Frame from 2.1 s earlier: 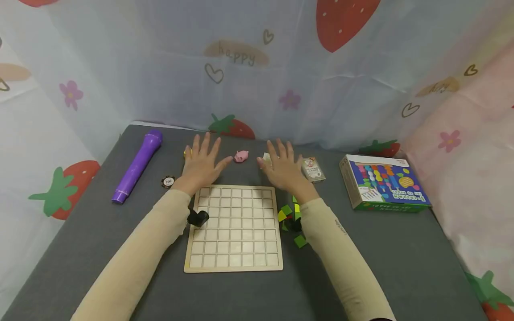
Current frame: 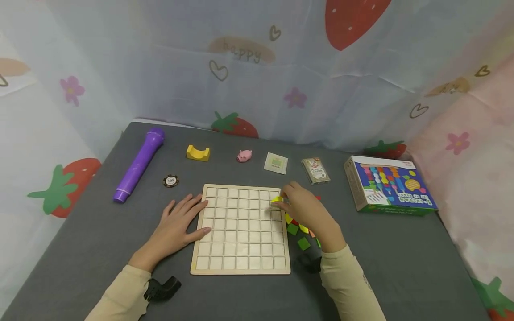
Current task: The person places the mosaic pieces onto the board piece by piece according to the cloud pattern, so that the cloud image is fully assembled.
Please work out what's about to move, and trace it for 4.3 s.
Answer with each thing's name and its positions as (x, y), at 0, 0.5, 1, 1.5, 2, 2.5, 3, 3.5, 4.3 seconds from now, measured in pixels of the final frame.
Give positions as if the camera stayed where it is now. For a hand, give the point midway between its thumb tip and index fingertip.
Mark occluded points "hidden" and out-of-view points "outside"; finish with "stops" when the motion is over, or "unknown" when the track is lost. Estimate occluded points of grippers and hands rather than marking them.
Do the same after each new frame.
yellow quarter-circle tile: (275, 200) (237, 201) (233, 203) stops
orange square tile: (312, 235) (312, 235) (312, 235) (312, 235) (312, 235) (312, 235) (312, 235) (312, 235) (314, 222)
right hand: (273, 201) (236, 201) (232, 200) (232, 201) (269, 195) (297, 208) (304, 209) (312, 222) (305, 220)

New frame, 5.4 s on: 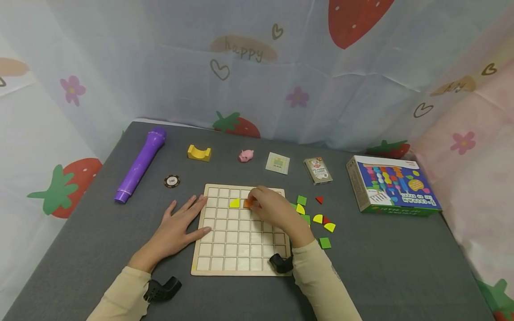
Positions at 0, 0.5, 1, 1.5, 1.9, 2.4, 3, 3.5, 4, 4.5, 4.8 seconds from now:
yellow quarter-circle tile: (300, 210) (300, 210) (300, 210) (300, 209) (300, 209) (300, 207) (297, 201) (263, 203) (256, 203) stops
right hand: (247, 202) (244, 202) (245, 201) (284, 200) (294, 208) (292, 207) (290, 200) (259, 202) (251, 202) stops

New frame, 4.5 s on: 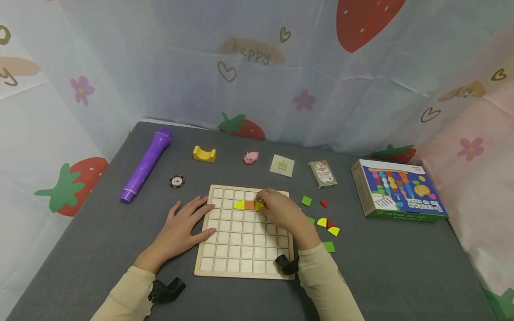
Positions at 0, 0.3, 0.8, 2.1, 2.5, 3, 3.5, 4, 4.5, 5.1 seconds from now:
yellow quarter-circle tile: (322, 222) (322, 222) (322, 222) (318, 216) (308, 212) (275, 218) (275, 217) (270, 215) stops
right hand: (255, 203) (255, 205) (258, 203) (309, 214) (300, 211) (272, 215) (270, 216) (265, 215) (264, 216) (314, 216)

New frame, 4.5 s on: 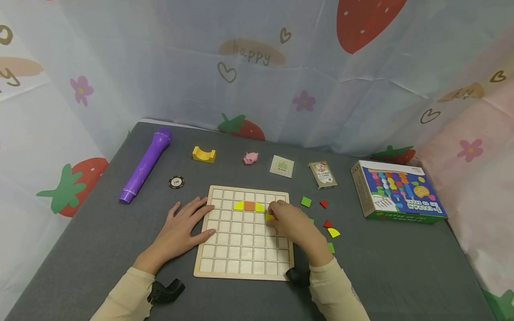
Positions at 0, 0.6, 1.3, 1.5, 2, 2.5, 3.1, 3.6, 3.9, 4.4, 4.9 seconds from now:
yellow quarter-circle tile: (333, 233) (333, 233) (332, 233) (325, 236) (324, 233) (316, 225) (273, 231) stops
right hand: (264, 217) (313, 217) (323, 229) (318, 228) (317, 232) (309, 223) (268, 227) (269, 225) (267, 224) (267, 223) (276, 220)

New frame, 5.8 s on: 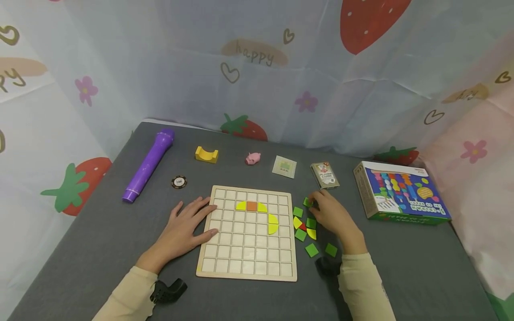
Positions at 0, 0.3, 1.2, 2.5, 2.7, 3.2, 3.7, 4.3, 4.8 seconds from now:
green square tile: (307, 202) (306, 200) (264, 218) stops
green square tile: (300, 235) (300, 235) (300, 235) (300, 235) (300, 235) (300, 233) (301, 231) (279, 215) (253, 216)
right hand: (302, 203) (301, 201) (263, 216) (283, 209) (291, 215) (294, 232) (296, 230) (274, 217) (251, 214)

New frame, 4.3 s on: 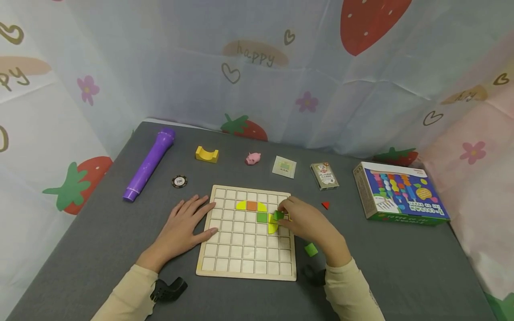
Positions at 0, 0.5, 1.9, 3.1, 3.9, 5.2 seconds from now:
green square tile: (279, 215) (253, 215) stops
green square tile: (297, 211) (297, 211) (295, 210) (283, 204) (239, 215) (239, 215)
right hand: (274, 216) (251, 214) (285, 201) (278, 204) (239, 214) (305, 217)

